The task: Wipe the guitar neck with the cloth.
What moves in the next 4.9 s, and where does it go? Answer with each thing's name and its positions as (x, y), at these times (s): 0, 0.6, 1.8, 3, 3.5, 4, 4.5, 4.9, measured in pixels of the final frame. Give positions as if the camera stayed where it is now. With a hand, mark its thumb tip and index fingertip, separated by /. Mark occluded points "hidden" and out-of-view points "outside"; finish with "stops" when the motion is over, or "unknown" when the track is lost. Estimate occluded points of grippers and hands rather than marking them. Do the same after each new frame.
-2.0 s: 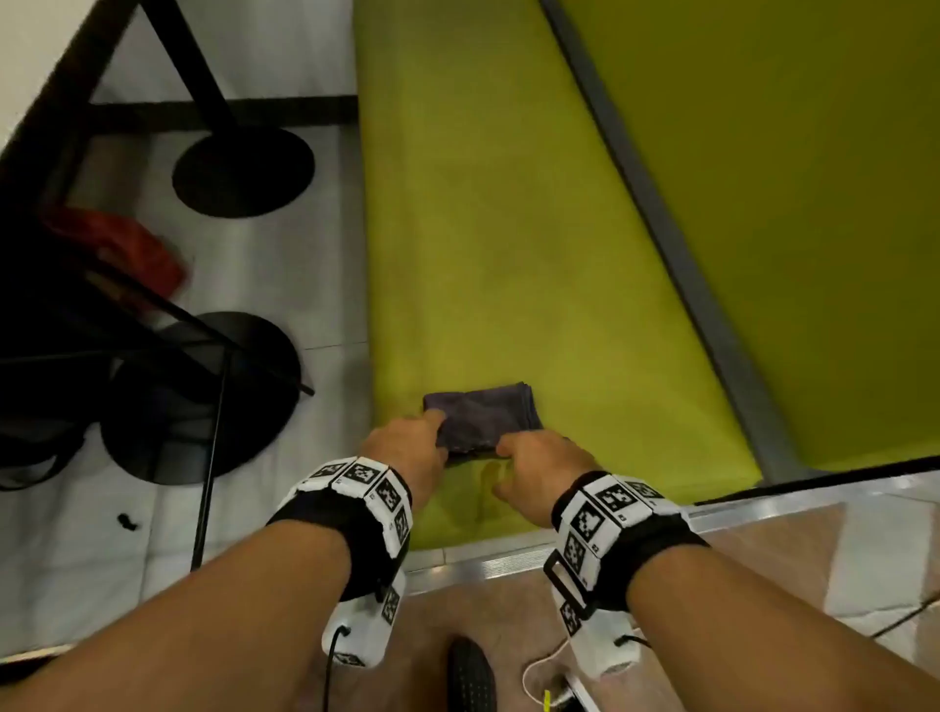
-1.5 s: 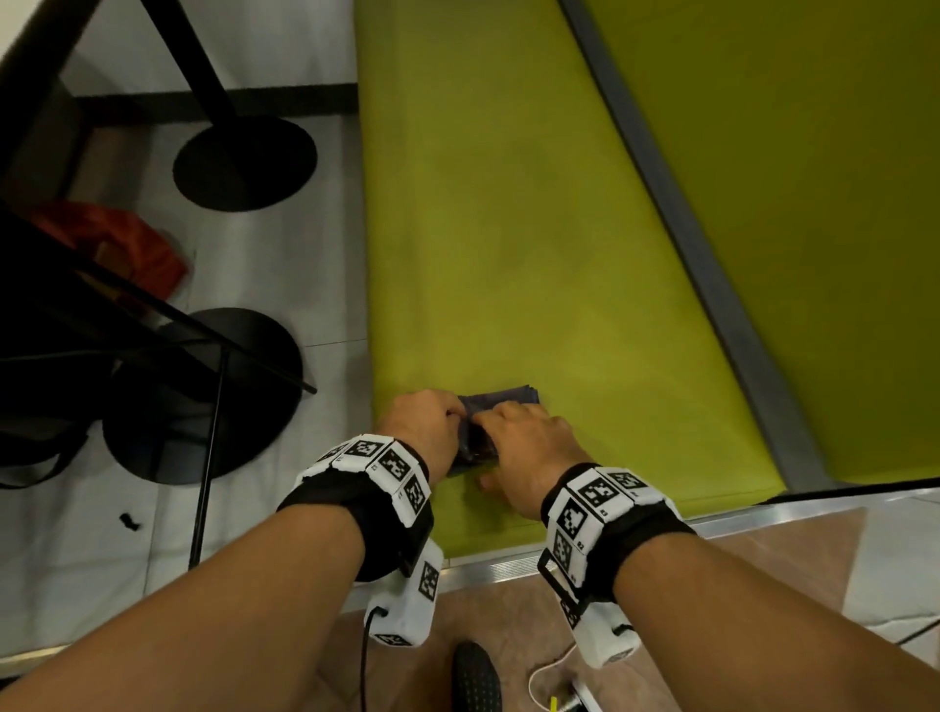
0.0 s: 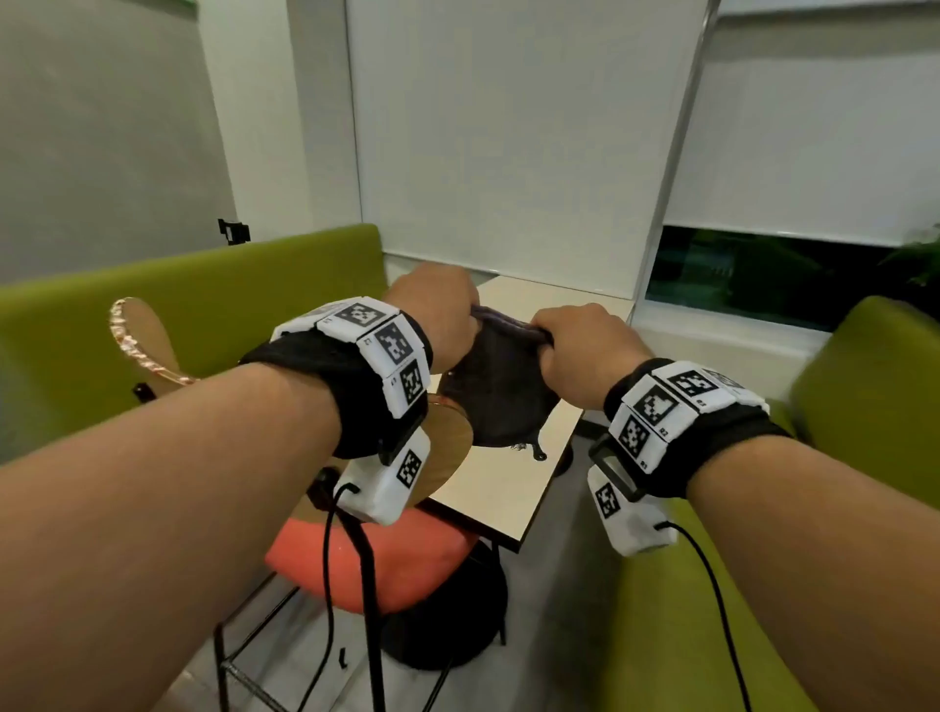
dark gray cloth: (499, 382) (464, 406) (401, 415) (385, 401) (363, 407) (355, 415) (331, 415) (321, 390)
left hand: (475, 314)/(471, 331) (420, 344)/(425, 359) (328, 409)/(346, 346) (301, 444)/(314, 357) (280, 447)/(299, 356) (249, 418)/(250, 404) (251, 424)/(254, 403) (215, 419)/(215, 393)
right hand: (548, 344)/(529, 353) (492, 373)/(489, 383) (374, 423)/(366, 378) (363, 403)/(360, 405) (332, 418)/(353, 406) (314, 435)/(363, 418) (298, 450)/(337, 415) (278, 389)/(327, 405)

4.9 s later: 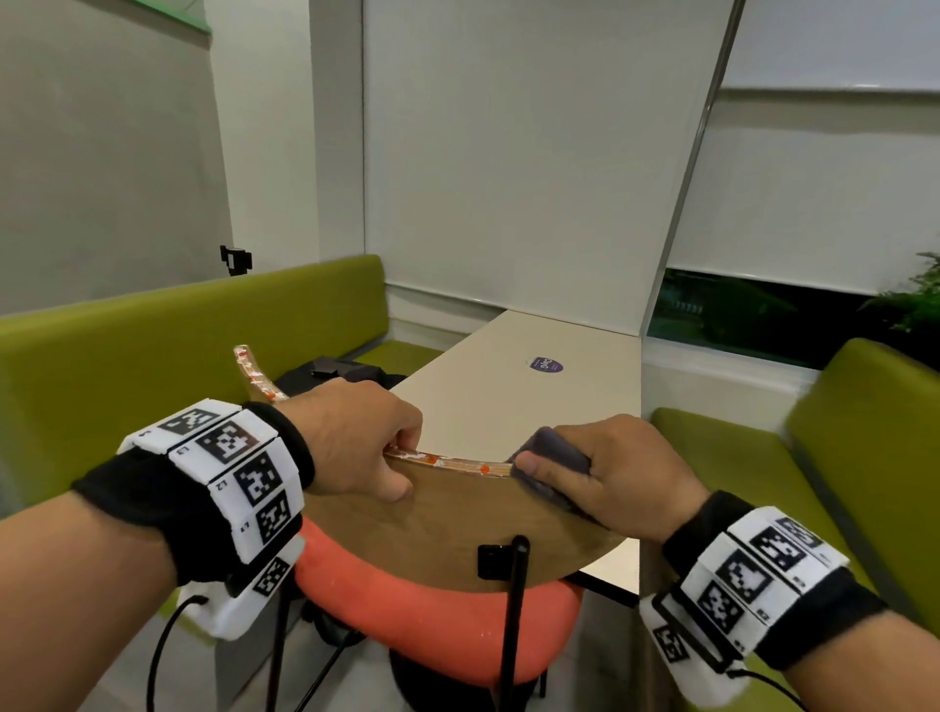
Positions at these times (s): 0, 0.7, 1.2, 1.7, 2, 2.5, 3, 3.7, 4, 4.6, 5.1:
dark gray cloth: (555, 460) (520, 452) (489, 463) (457, 470) (442, 471) (425, 463) (415, 458) (389, 457) (371, 448) (350, 441) (329, 431)
left hand: (417, 489)/(409, 460) (413, 481)/(406, 462) (395, 476)/(398, 431) (359, 470)/(376, 433) (353, 464)/(350, 446) (331, 460)/(326, 435) (324, 450)/(320, 429) (325, 448)/(322, 428) (324, 448)/(312, 428) (276, 435)/(280, 409) (276, 434)/(282, 405)
right hand: (530, 463)/(538, 472) (492, 457)/(508, 471) (458, 479)/(475, 470) (419, 503)/(463, 481) (411, 489)/(444, 471) (383, 484)/(433, 465) (367, 478)/(420, 467) (366, 463)/(379, 460) (344, 470)/(370, 468) (321, 448)/(354, 453) (292, 444)/(337, 446)

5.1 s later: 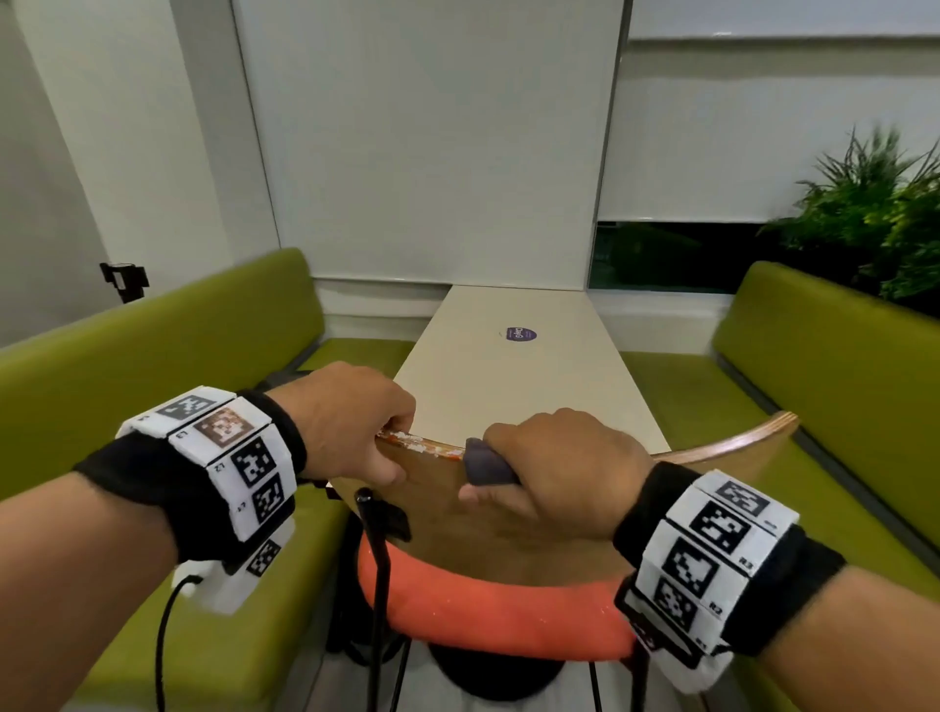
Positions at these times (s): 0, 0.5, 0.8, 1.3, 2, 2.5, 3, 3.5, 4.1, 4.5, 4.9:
dark gray cloth: (488, 464) (474, 455) (475, 466) (460, 464) (441, 458) (433, 461) (419, 454) (392, 448) (381, 446) (366, 440) (366, 428)
left hand: (406, 481)/(393, 446) (405, 477)/(388, 445) (394, 474)/(385, 447) (383, 473)/(383, 442) (369, 466)/(373, 432) (352, 456)/(358, 419) (348, 452)/(349, 426) (342, 448)/(338, 422) (343, 449)/(341, 423) (317, 434)/(313, 409) (321, 435)/(316, 412)
right hand: (456, 490)/(496, 477) (441, 487)/(485, 488) (466, 477)/(469, 466) (451, 474)/(451, 468) (421, 470)/(435, 461) (423, 492)/(417, 469) (406, 469)/(405, 451) (376, 472)/(384, 448) (355, 458)/(375, 446) (351, 467)/(368, 456) (336, 459)/(367, 460)

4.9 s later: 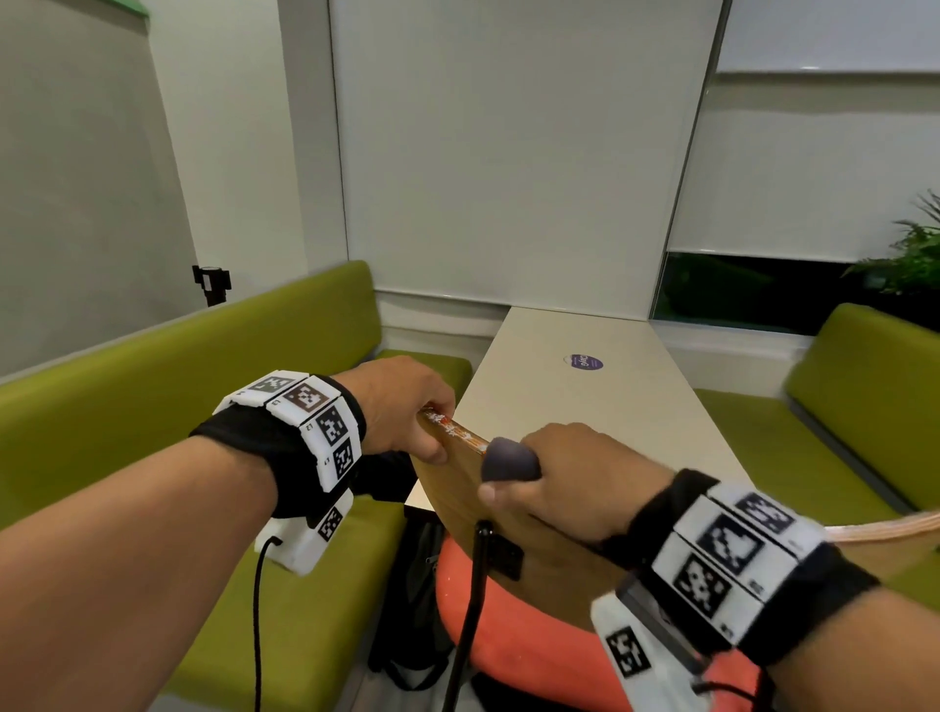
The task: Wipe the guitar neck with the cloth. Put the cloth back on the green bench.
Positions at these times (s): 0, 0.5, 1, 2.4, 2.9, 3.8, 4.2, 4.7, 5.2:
dark gray cloth: (508, 462) (488, 453) (486, 456) (387, 418) (434, 427) (452, 441) (565, 496) (825, 544) outside
left hand: (447, 461)/(440, 437) (444, 463)/(438, 437) (427, 456)/(441, 385) (350, 471)/(355, 390) (353, 470)/(354, 390) (363, 465)/(372, 389) (473, 452)/(486, 392) (699, 473)/(663, 427) (804, 484)/(759, 446)
right hand: (480, 492)/(507, 496) (463, 478)/(492, 474) (467, 480)/(483, 475) (411, 418)/(403, 417) (449, 437)/(446, 432) (454, 455)/(466, 447) (555, 539)/(542, 510) (845, 563)/(771, 533) outside/(867, 497)

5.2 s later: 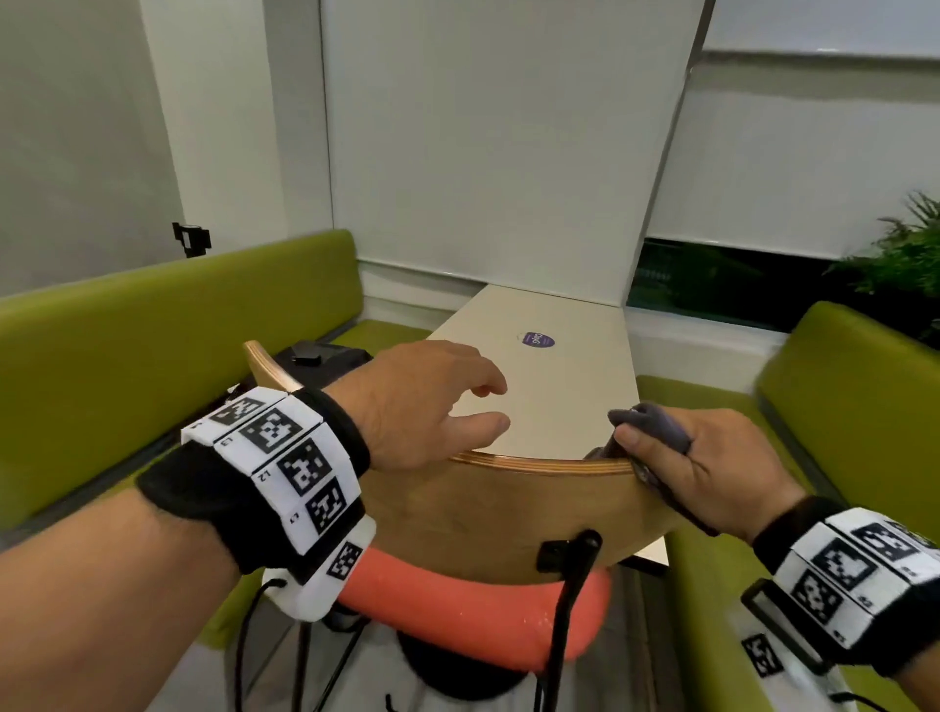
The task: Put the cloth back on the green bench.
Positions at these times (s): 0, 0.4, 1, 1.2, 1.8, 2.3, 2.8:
dark gray cloth: (655, 439) (713, 431) (908, 507) (903, 514) (923, 560) outside outside
left hand: (509, 416)/(510, 387) (611, 434)/(588, 413) outside/(868, 426) (898, 445)/(847, 444) (901, 496)/(883, 496) outside outside
right hand: (630, 422)/(604, 442) (685, 398)/(676, 433) (846, 491)/(822, 442) (858, 503)/(809, 386) (930, 559)/(917, 538) outside outside

